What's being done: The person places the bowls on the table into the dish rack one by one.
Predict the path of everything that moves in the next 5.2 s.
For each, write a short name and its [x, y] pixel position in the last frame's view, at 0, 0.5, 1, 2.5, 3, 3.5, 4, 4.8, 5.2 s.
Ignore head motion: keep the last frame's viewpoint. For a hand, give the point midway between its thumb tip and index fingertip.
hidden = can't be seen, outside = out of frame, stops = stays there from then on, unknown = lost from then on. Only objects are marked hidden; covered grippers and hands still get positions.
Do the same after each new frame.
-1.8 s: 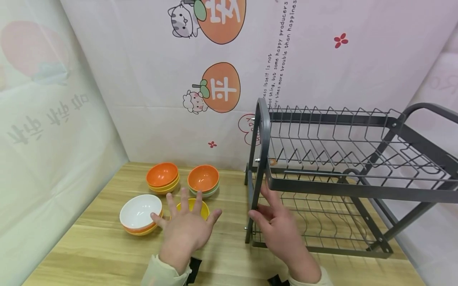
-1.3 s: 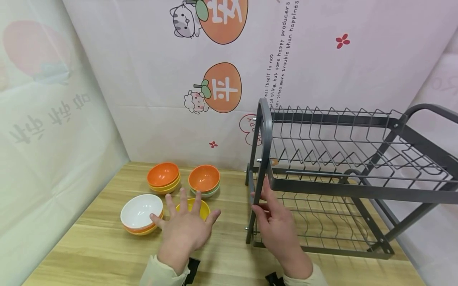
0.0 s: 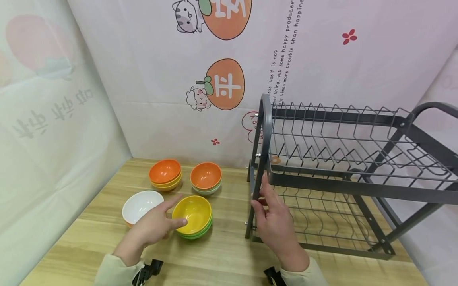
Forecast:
yellow bowl: [192, 215] [192, 215] [194, 215] [193, 209] [200, 209] [213, 219] [225, 219] [237, 222] [239, 222]
left hand: [189, 207] [192, 214] [188, 215] [188, 205] [195, 206] [209, 214] [220, 217] [228, 220] [231, 220]
right hand: [262, 188] [261, 188] [262, 188] [262, 188] [261, 189] [262, 189] [262, 189] [267, 207] [259, 220]

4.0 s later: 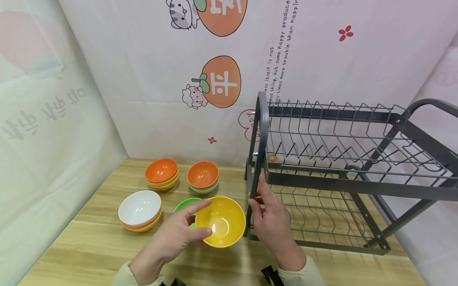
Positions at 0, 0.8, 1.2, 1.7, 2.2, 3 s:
yellow bowl: [220, 222] [229, 225] [232, 225] [236, 228] [254, 228] [293, 194]
left hand: [217, 216] [225, 219] [228, 219] [232, 221] [237, 207] [258, 201]
right hand: [259, 188] [264, 205] [256, 219] [251, 221] [271, 219] [304, 191]

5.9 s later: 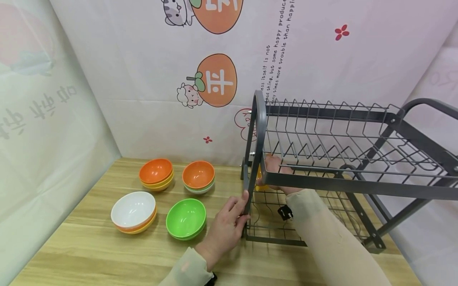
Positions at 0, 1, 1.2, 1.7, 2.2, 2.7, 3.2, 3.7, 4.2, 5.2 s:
left hand: [254, 204] [254, 203] [254, 203] [254, 204] [254, 204] [252, 205] [215, 197] [185, 207] [184, 216] [179, 213]
right hand: [263, 178] [264, 168] [268, 164] [268, 169] [252, 185] [251, 190] [257, 182] [255, 183] [258, 182] [254, 185]

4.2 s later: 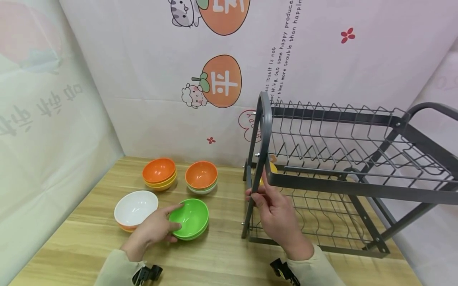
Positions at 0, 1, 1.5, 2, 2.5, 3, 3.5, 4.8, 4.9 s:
bright green bowl: [189, 218] [187, 217] [188, 217] [189, 212] [194, 210] [208, 216] [221, 222] [232, 226] [234, 226]
left hand: [186, 216] [182, 213] [182, 211] [184, 208] [189, 206] [201, 211] [213, 217] [223, 223] [225, 222]
right hand: [262, 183] [258, 186] [257, 189] [255, 190] [255, 191] [260, 183] [258, 185] [243, 227] [245, 227]

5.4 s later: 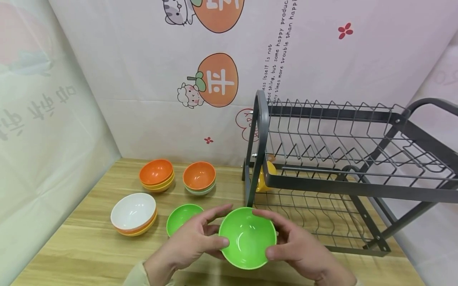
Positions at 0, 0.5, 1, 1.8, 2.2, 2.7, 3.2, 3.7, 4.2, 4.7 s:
bright green bowl: [248, 238] [289, 225] [303, 199] [296, 184] [289, 181] [283, 178] [278, 178] stops
left hand: [236, 222] [248, 211] [255, 210] stops
right hand: [263, 229] [303, 216] [315, 197] [300, 177] [289, 175] [286, 166] [275, 166] stops

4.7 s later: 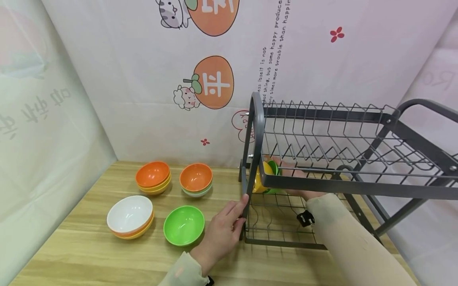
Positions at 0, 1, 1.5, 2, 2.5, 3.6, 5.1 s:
left hand: [251, 207] [251, 208] [250, 208] [244, 205] [210, 201] [180, 220] [188, 224]

